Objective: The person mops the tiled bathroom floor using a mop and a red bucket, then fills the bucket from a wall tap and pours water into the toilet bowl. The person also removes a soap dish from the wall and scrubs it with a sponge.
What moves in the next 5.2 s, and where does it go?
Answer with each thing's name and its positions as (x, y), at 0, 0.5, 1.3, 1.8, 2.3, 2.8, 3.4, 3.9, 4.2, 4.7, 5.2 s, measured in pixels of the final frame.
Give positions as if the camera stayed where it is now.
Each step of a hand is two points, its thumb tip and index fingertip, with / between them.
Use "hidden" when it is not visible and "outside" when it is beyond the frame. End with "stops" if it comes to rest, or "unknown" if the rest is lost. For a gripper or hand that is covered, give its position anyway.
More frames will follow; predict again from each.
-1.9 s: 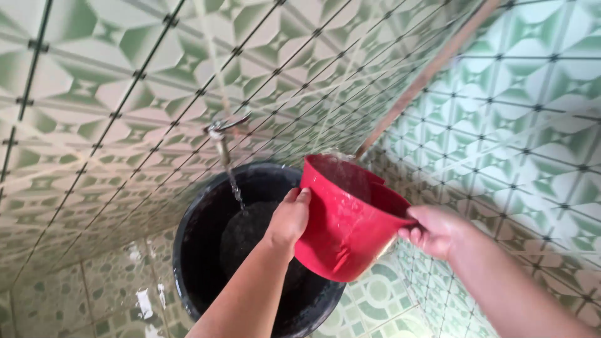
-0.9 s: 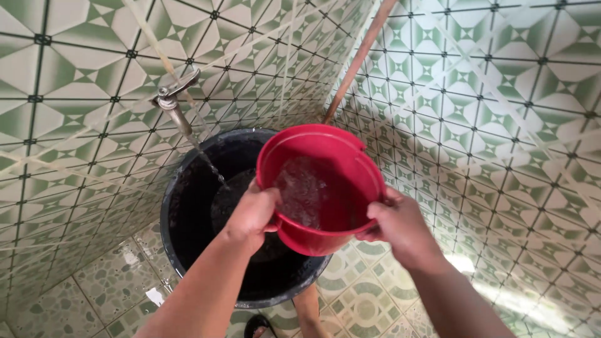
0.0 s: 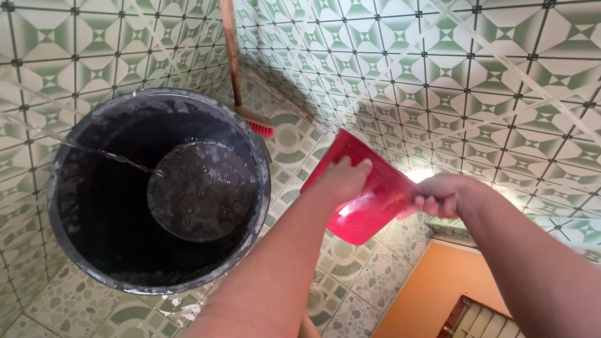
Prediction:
red plastic dipper bucket: (364, 192) (366, 180) (260, 56) (190, 118) (91, 254) (60, 295) (182, 177) (177, 189) (172, 191) (186, 195) (119, 169)
left hand: (367, 156)/(344, 160) (309, 181)/(306, 186) (187, 189)/(200, 187) (104, 245)/(119, 235) (42, 330)/(72, 313) outside (163, 213)/(172, 209) (169, 227)/(174, 219) (173, 210)/(170, 211) (146, 229)/(155, 220) outside
right hand: (405, 190)/(402, 200) (412, 172)/(412, 179) (315, 10)/(322, 22) (198, 54)/(220, 68) (72, 169)/(54, 160) (88, 215)/(89, 212) (173, 158)/(171, 144) (210, 204)/(183, 193) (198, 201)/(183, 196) (195, 167)/(180, 160) (108, 115)/(129, 110)

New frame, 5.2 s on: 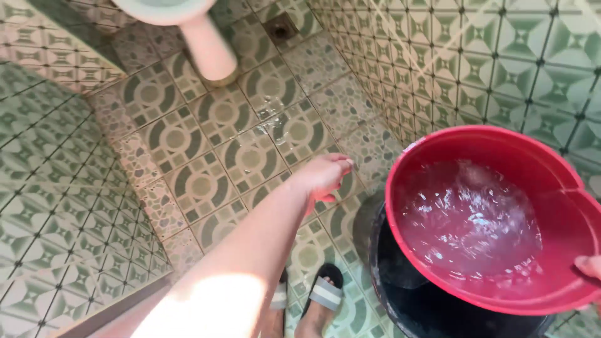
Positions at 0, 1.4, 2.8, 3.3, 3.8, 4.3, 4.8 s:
red plastic dipper bucket: (493, 218) (217, 279) (238, 175) (241, 173) (96, 85) (82, 101) (182, 111)
left hand: (348, 162)/(354, 162) (199, 294)/(208, 295) (227, 206)/(229, 201) (201, 173)/(207, 168) (56, 71)/(89, 100) (9, 31)/(52, 84) (156, 58)/(157, 87)
right hand: (568, 248)/(568, 266) (245, 271)/(249, 259) (292, 174)/(283, 163) (291, 133)/(298, 144) (164, 27)/(172, 48) (187, 60)/(189, 78) (270, 110)/(271, 122)

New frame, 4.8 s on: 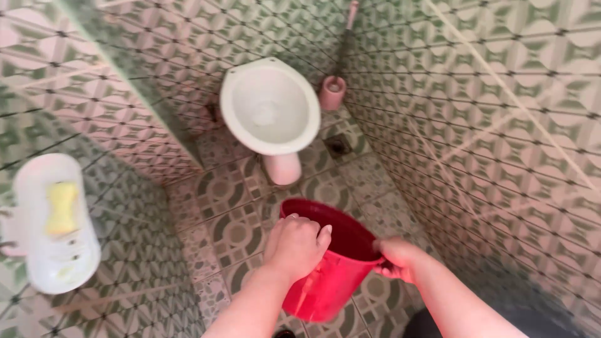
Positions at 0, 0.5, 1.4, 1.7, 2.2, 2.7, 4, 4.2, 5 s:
red plastic dipper bucket: (331, 263) (554, 296) outside hidden hidden hidden hidden hidden hidden
white plastic soap dish: (54, 223) (54, 223) (54, 223) (54, 223) (74, 216) (93, 213) (92, 212) (94, 215) (103, 209)
yellow soap bar: (62, 208) (62, 208) (62, 208) (62, 208) (62, 208) (83, 201) (80, 201) (82, 205) (87, 197)
left hand: (329, 229)/(313, 242) (549, 327)/(520, 323) outside (375, 248)/(374, 250) (96, 274)/(84, 273) (73, 262)/(91, 258) (86, 260)/(71, 254) (82, 262)/(62, 257) (95, 250)/(93, 245)
right hand: (372, 248)/(371, 257) (577, 324)/(566, 307) outside/(542, 331) (402, 239)/(388, 234) (119, 214)/(125, 209) (105, 227)/(111, 210) (97, 224)/(110, 211) (105, 223)/(112, 215) (95, 200)/(102, 180)

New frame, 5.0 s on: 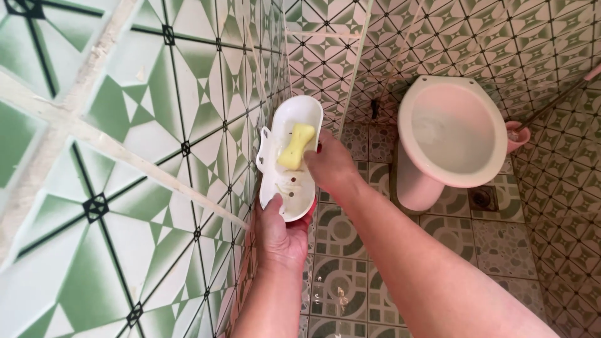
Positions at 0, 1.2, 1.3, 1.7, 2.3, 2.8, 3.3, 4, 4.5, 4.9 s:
white plastic soap dish: (291, 160) (292, 157) (292, 155) (285, 158) (287, 164) (287, 163) (297, 156) (292, 149) (293, 157) (292, 144)
yellow soap bar: (296, 146) (330, 178) (332, 178) (320, 130) (293, 151) (295, 146) (296, 144) (312, 138) (335, 148) (339, 135)
left hand: (280, 193)/(272, 186) (262, 167)/(276, 159) (262, 166)/(276, 159) (259, 163)/(272, 192) (279, 197)/(283, 202) (280, 186)/(282, 184) (261, 154)/(267, 155) (263, 159)/(277, 164) (277, 206)/(279, 202) (277, 201)/(273, 194)
right hand: (306, 153)/(311, 136) (295, 158)/(303, 150) (301, 161)/(303, 148) (298, 135)/(309, 126) (266, 125)/(269, 125) (265, 125)/(268, 133) (266, 129)/(268, 139) (274, 118)/(279, 118) (305, 135)/(311, 134) (305, 119)/(309, 117)

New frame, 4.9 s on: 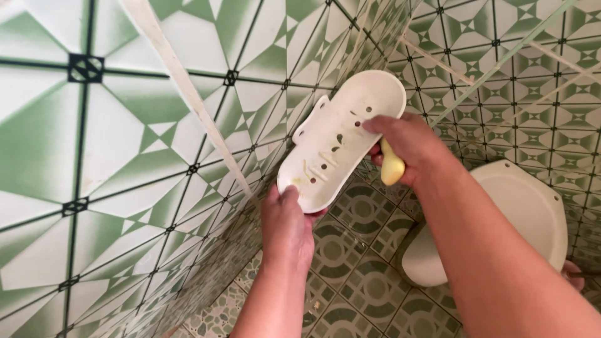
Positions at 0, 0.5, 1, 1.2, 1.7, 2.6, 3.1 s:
white plastic soap dish: (340, 141) (372, 191) (489, 241) (537, 298) outside outside outside
yellow soap bar: (390, 162) (426, 212) (549, 294) outside outside outside outside
left hand: (292, 185)/(293, 177) (355, 213)/(355, 201) (486, 244)/(473, 223) (524, 296)/(518, 276) outside outside outside
right hand: (367, 127)/(372, 128) (389, 178)/(389, 181) (505, 240)/(497, 236) (600, 315)/(582, 314) outside outside outside

